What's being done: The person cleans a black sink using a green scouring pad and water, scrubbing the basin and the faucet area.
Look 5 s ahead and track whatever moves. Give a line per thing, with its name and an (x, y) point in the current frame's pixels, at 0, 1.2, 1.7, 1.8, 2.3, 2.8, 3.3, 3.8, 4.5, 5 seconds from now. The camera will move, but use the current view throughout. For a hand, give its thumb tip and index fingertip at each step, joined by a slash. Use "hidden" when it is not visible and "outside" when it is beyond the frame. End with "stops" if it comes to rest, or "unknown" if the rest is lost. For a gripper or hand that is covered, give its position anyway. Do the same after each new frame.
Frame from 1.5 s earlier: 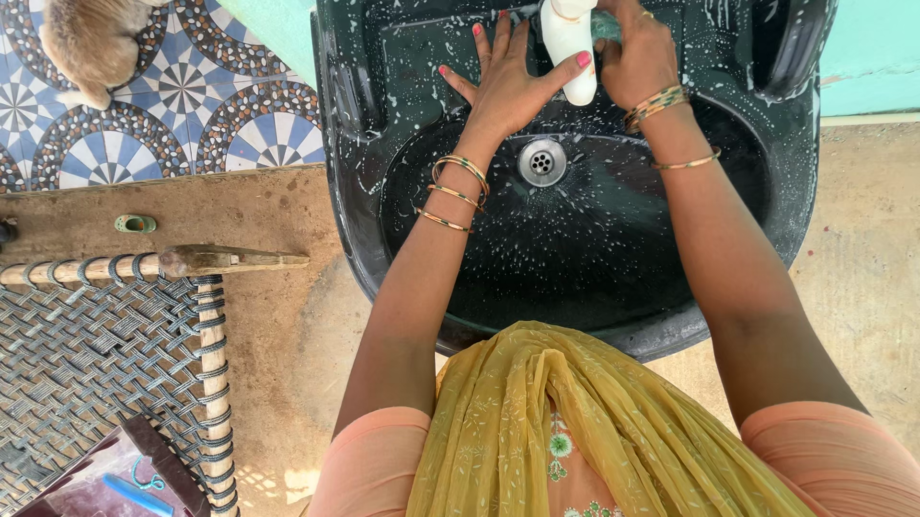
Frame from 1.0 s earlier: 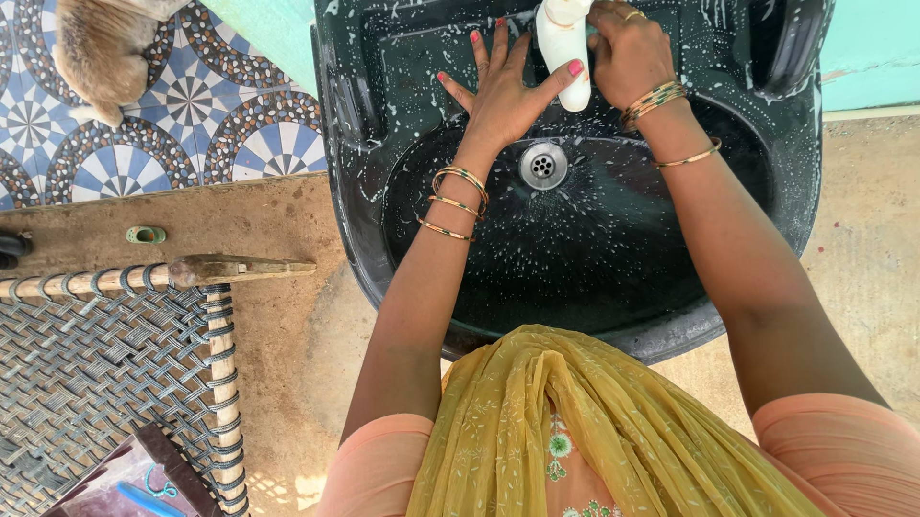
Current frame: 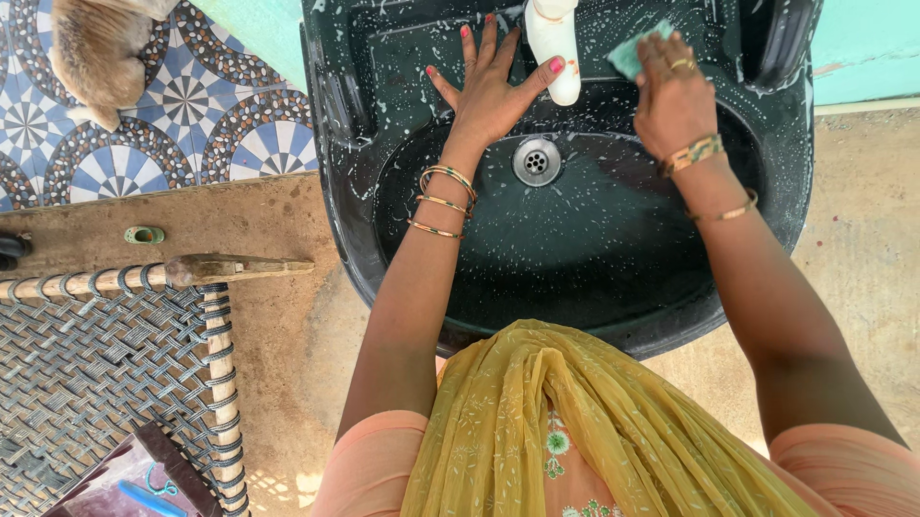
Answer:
green scouring pad: (640, 52) (622, 52) (640, 12) (687, 7) (607, 17) (678, 51) (700, 61) outside outside outside
left hand: (558, 76)/(515, 35) (556, 77)/(514, 35) (554, 77)/(513, 37) (554, 78)/(513, 36) (551, 77)/(512, 37) (536, 103)/(512, 34) (542, 103)/(512, 32) (544, 106)/(515, 30) (543, 115)/(517, 37) (544, 114)/(518, 35)
right hand: (649, 77)/(645, 44) (629, 76)/(622, 44) (665, 36)/(658, 22) (702, 34)/(697, 21) (633, 43)/(623, 8) (685, 78)/(688, 49) (698, 89)/(719, 48) (678, 23)/(673, 1) outside (662, 4)/(656, 1)

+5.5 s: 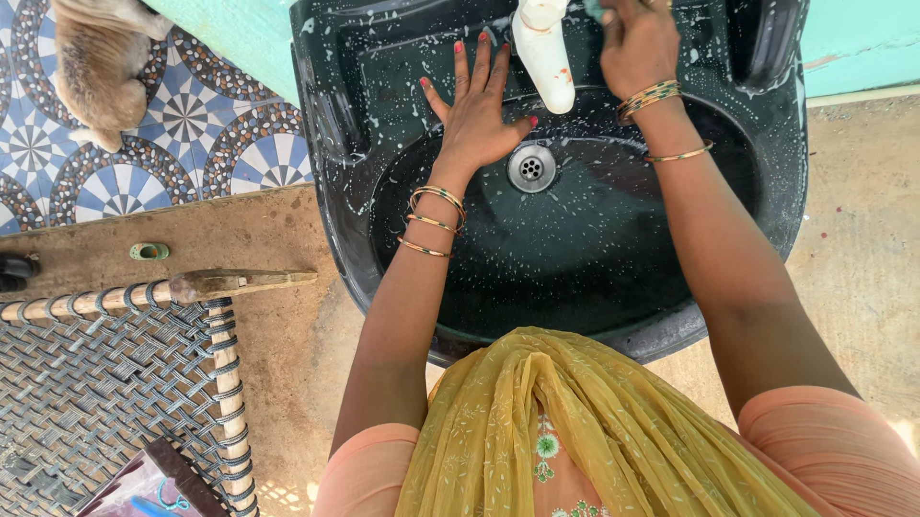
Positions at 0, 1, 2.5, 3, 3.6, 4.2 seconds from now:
green scouring pad: (597, 9) (591, 67) hidden (642, 42) (581, 48) hidden
right hand: (608, 21)/(603, 8) (598, 94)/(584, 75) (733, 44)/(729, 7) (622, 72)/(624, 42) (571, 96)/(559, 70) unknown

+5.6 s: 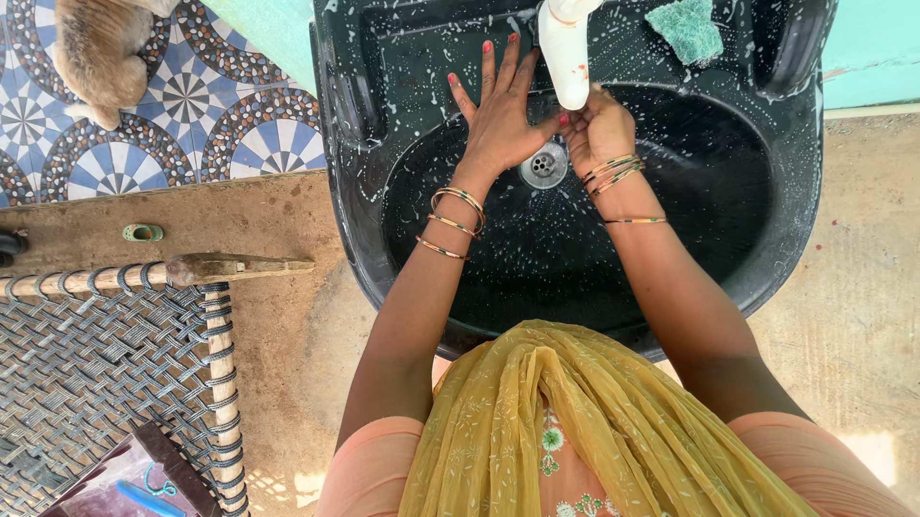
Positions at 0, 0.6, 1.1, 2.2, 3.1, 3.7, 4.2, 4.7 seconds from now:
left hand: (561, 123)/(532, 54) (528, 107)/(549, 92) (523, 119)/(537, 102) (532, 117)/(530, 51) (503, 48)/outside (453, 54)/outside stops
right hand: (594, 87)/(578, 86) (571, 104)/(556, 99) (558, 105)/(550, 106) (592, 89)/(575, 88) outside (604, 87)/(588, 82) (565, 85)/(558, 89) unknown

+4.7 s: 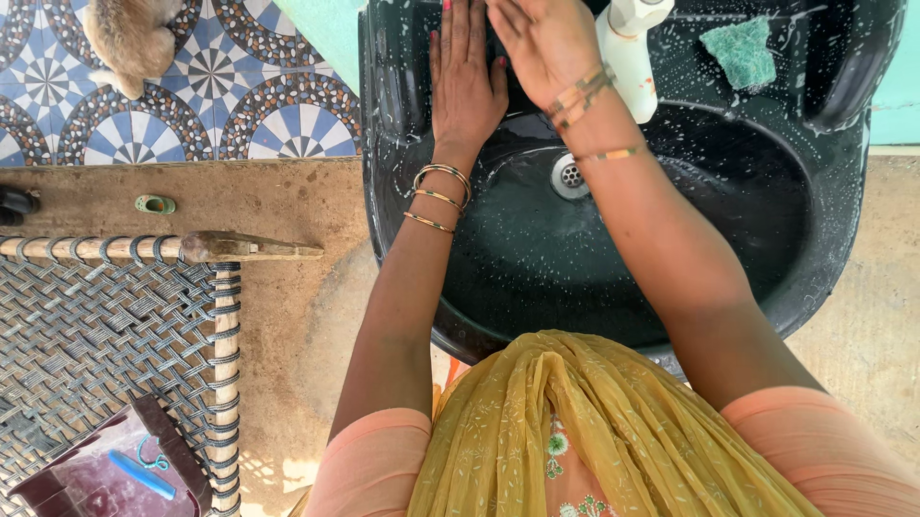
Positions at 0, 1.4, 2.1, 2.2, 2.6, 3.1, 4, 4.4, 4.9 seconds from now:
left hand: (496, 56)/outside (495, 62)/(448, 15) (507, 83)/(485, 44) (508, 85)/(486, 46) (492, 103)/(491, 58) (448, 82)/(428, 25) (482, 131)/(474, 77) (530, 111)/(521, 59) (500, 152)/(488, 90)

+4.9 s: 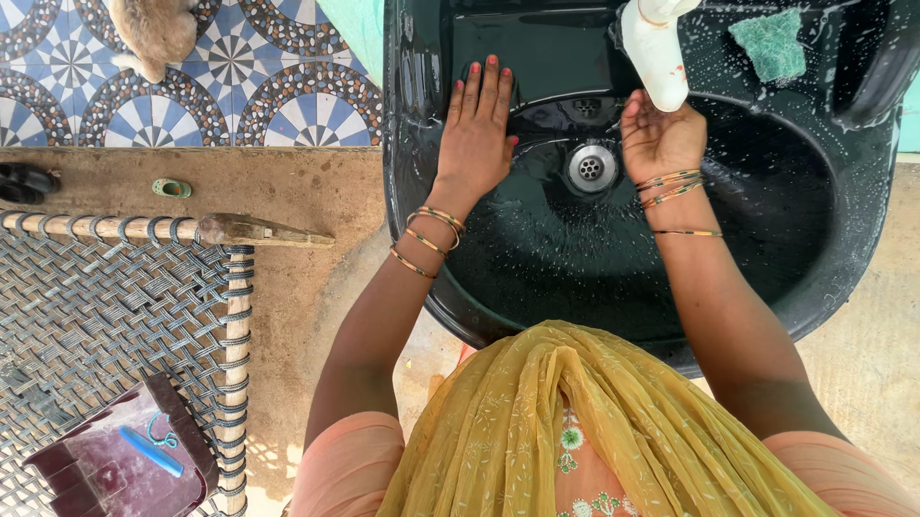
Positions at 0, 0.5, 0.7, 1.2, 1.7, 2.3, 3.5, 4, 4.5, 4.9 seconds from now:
left hand: (509, 137)/(500, 74) (443, 29)/outside (436, 12)/outside (460, 119)/(401, 85) (468, 174)/(437, 131) (463, 140)/(405, 110) (416, 41)/(417, 1) (441, 138)/(405, 97) (455, 194)/(455, 144) (473, 168)/(495, 121)
right hand: (666, 92)/(651, 89) outside outside (598, 111)/(583, 110) (586, 113)/(575, 116) (593, 104)/(585, 112) (463, 19)/(446, 11) (512, 117)/(498, 115) (635, 126)/(625, 124) (672, 104)/(653, 107)

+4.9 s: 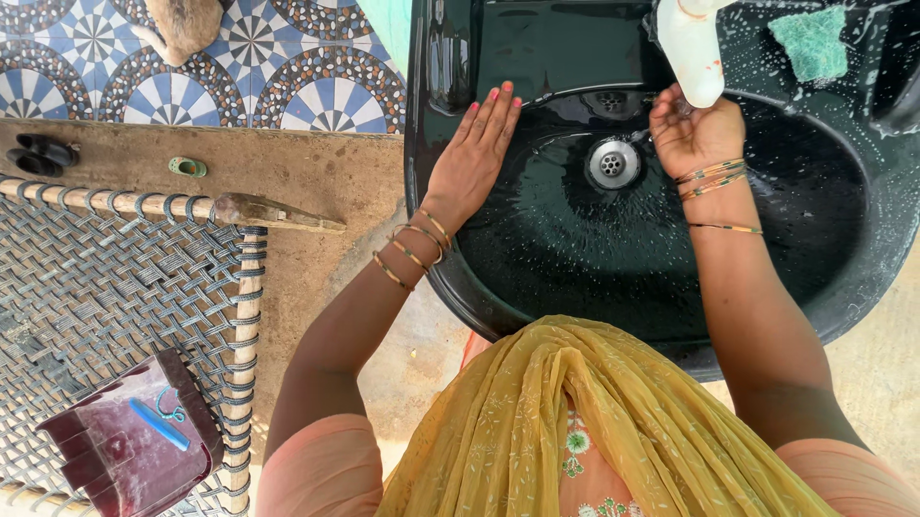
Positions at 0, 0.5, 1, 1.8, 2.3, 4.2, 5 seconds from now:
green scouring pad: (811, 43) (811, 43) (811, 43) (811, 43) (811, 43) (811, 43) (756, 5)
left hand: (490, 144)/(514, 95) (574, 98)/(606, 18) (627, 92)/outside (681, 80)/outside (682, 76)/outside (654, 26)/outside (634, 44)/outside
right hand: (697, 83)/(677, 86) (709, 75)/(690, 76) outside (669, 71)/(648, 76) unknown

